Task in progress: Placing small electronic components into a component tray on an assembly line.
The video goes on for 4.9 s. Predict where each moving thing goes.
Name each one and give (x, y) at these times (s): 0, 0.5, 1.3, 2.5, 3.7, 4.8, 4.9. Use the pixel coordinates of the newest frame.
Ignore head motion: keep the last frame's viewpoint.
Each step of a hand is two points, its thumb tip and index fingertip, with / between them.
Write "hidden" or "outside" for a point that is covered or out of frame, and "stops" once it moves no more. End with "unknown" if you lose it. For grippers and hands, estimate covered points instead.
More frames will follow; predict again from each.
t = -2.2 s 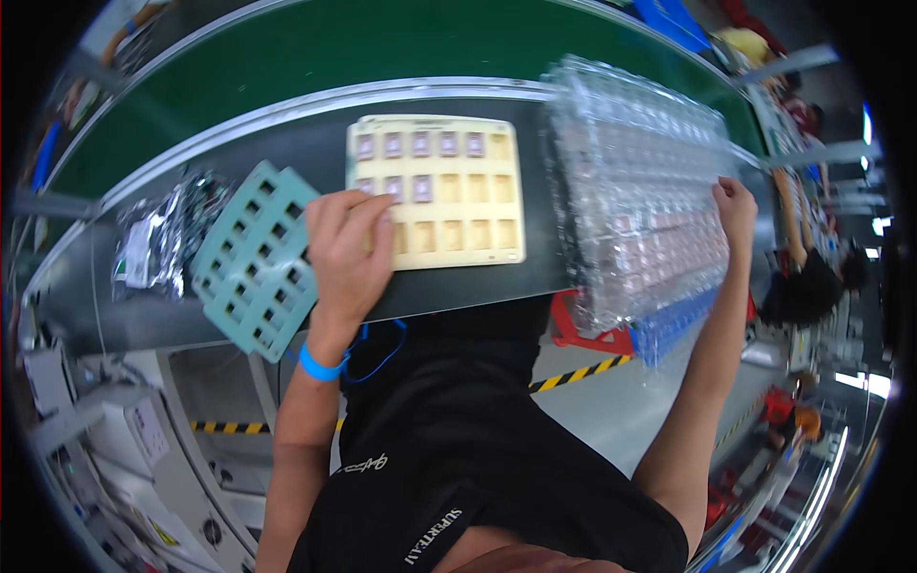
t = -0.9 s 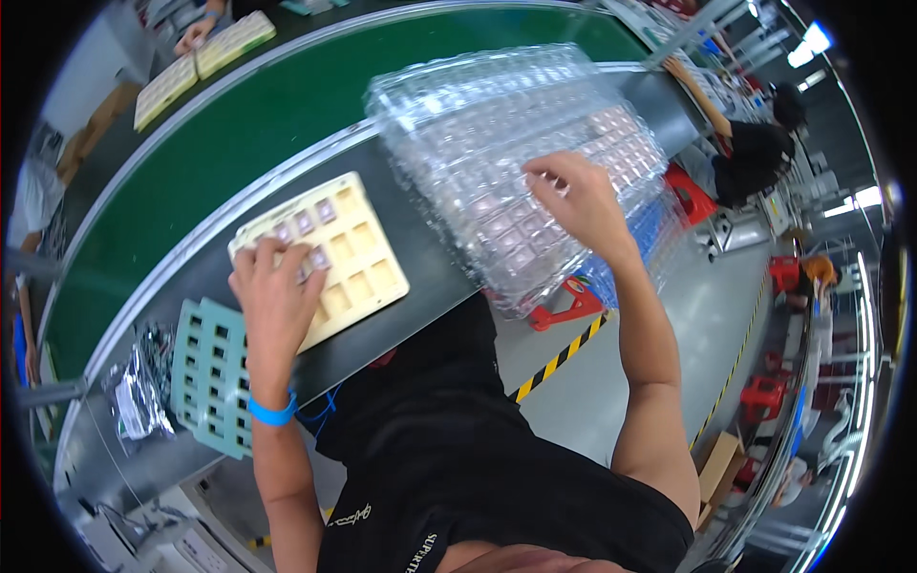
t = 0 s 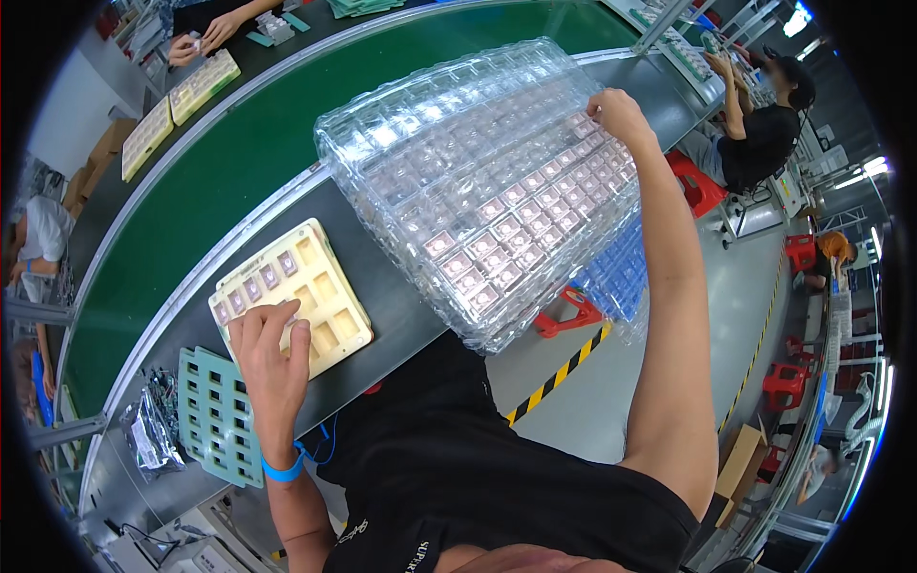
small pink component: (592, 110) (554, 80) (299, 301) stops
small pink component: hidden hidden hidden (619, 109) (356, 240) (307, 245) (306, 248)
small pink component: hidden hidden hidden hidden (232, 313) (256, 384) (258, 380)
left hand: (298, 328)/(292, 308) (299, 321)/(293, 309) (309, 309)/(298, 292) (587, 131)/(576, 127) (228, 297)/(217, 303) (259, 378)/(257, 382) (264, 373)/(259, 382)
right hand: (599, 113)/(591, 112) (564, 84)/(558, 79) (479, 150)/(470, 141) (627, 111)/(621, 108) (401, 218)/(381, 221) (330, 245)/(332, 232) (327, 243)/(328, 233)

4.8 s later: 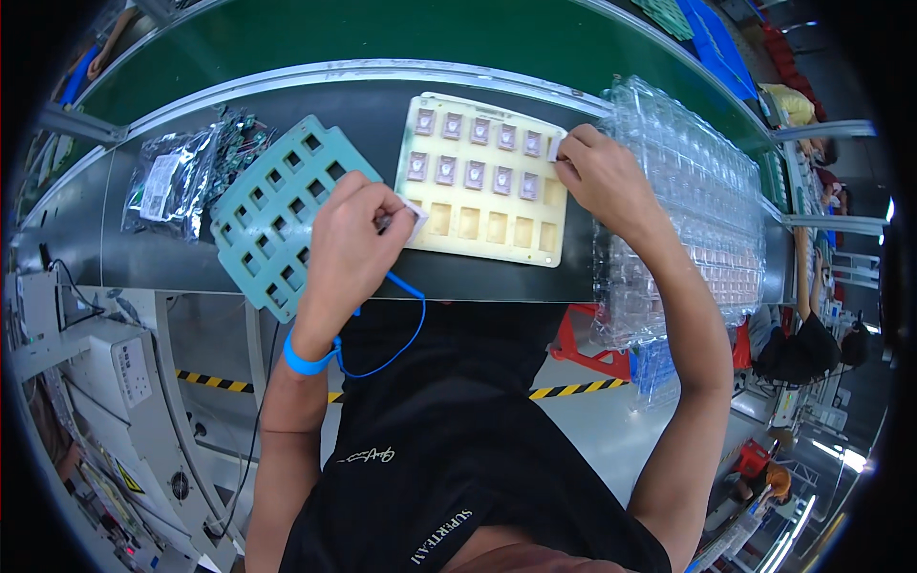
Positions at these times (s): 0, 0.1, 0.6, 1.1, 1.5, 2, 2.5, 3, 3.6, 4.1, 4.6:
small pink component: hidden hidden (565, 150) (560, 184) (551, 187) stops
small pink component: (414, 218) (420, 216) (446, 214) (444, 217) stops
left hand: (402, 212)/(393, 215) (411, 212)/(395, 217) (435, 207)/(419, 214) (434, 208)/(413, 218) (420, 208)/(401, 215) (414, 229)/(409, 218) (406, 229)/(406, 200) (403, 230)/(407, 199) (407, 231)/(414, 196) (502, 272)/(523, 246) (694, 250)/(692, 238)
right hand: (560, 163)/(566, 156) (559, 160)/(566, 154) (564, 155)/(567, 139) (558, 196)/(567, 170) (553, 205)/(558, 179) (454, 243)/(454, 209) (454, 238)/(457, 205) (560, 206)/(561, 178) (559, 207)/(559, 180) (538, 157)/(543, 141) (725, 245)/(725, 239)

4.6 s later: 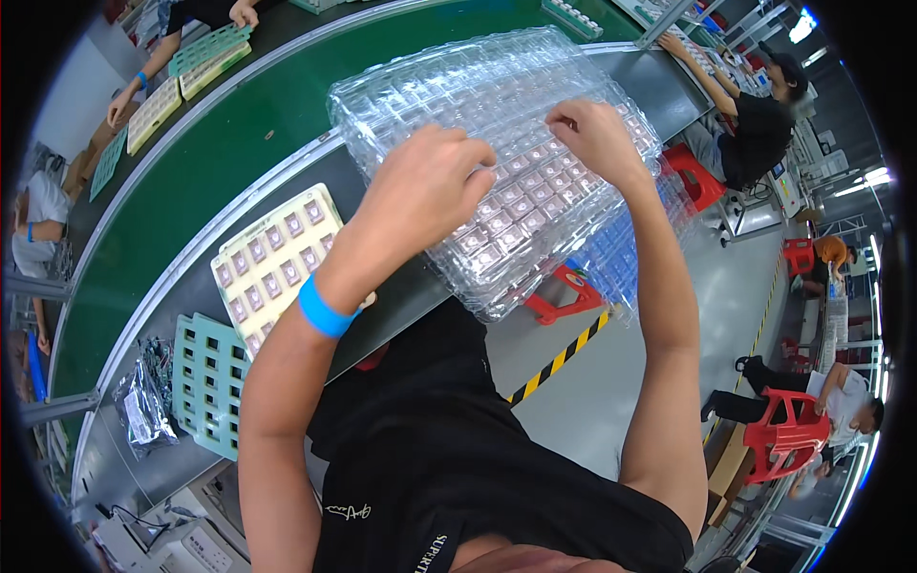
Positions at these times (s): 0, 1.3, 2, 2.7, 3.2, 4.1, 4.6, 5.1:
small pink component: hidden hidden (545, 141) (310, 310) stops
small pink component: hidden hidden hidden hidden hidden (504, 126) (360, 273) (358, 280)
left hand: (484, 175)/(480, 164) (508, 161)/(495, 158) (287, 308)/(281, 314) (298, 319)/(293, 325) (318, 322)/(301, 302) (328, 318)/(314, 290) (344, 300)/(332, 282) (325, 317)/(307, 286)
right hand: (555, 126)/(553, 120) (549, 149)/(544, 148) (561, 139)/(559, 135) (353, 283)/(345, 283) (449, 172)/(435, 166) (508, 125)/(502, 120) (375, 264)/(361, 267) (370, 286)/(347, 270)

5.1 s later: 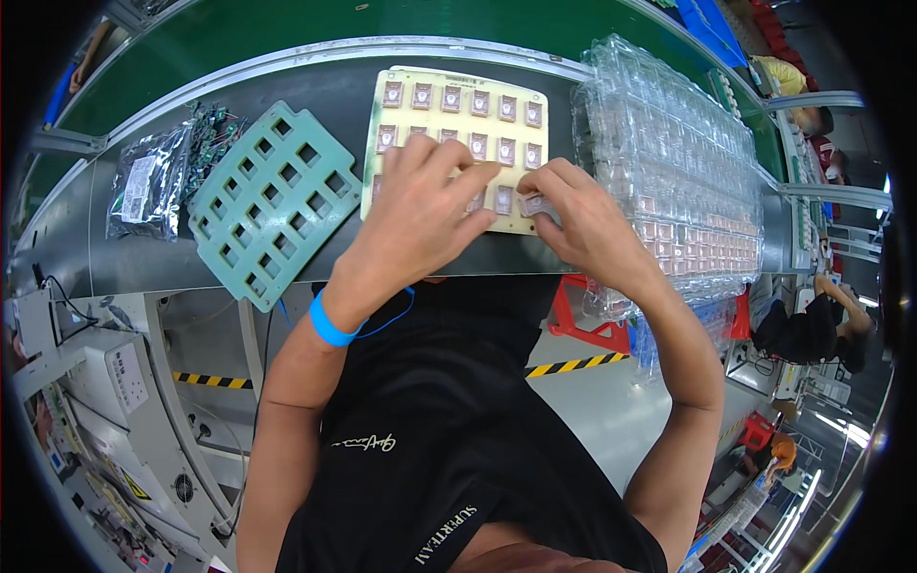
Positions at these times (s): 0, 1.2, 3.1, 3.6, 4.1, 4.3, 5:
green slotted cover plate: (274, 202) (274, 202) (269, 191) (227, 165) (197, 162) (423, 109) (457, 156)
left hand: (480, 213)/(490, 173) (438, 210)/(442, 177) (282, 266)/(270, 253) (220, 248)/(208, 243) (170, 366)/(199, 305) (359, 291)/(360, 211) (353, 196)/(356, 208)
right hand: (538, 217)/(532, 189) (499, 223)/(506, 179) (495, 211)/(497, 181) (448, 236)/(442, 203) (374, 336)/(347, 248) (539, 252)/(521, 223) (551, 177)/(552, 153)

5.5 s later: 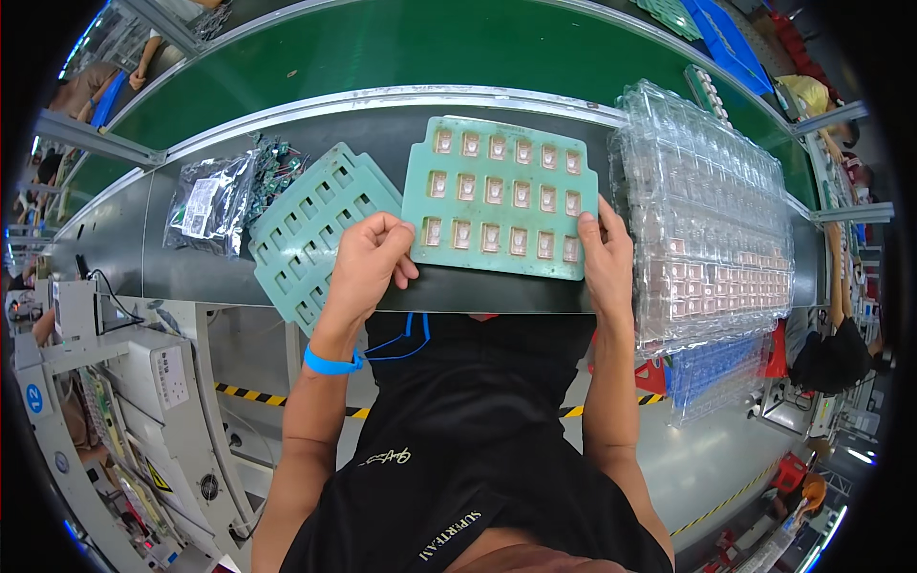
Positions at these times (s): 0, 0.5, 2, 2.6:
left hand: (409, 226)/(411, 241) (406, 221)/(406, 239) (412, 222)/(398, 215) (420, 215)/(426, 225)
right hand: (581, 215)/(585, 192) (576, 211)/(582, 189) (581, 214)/(584, 193) (581, 212)/(573, 208)

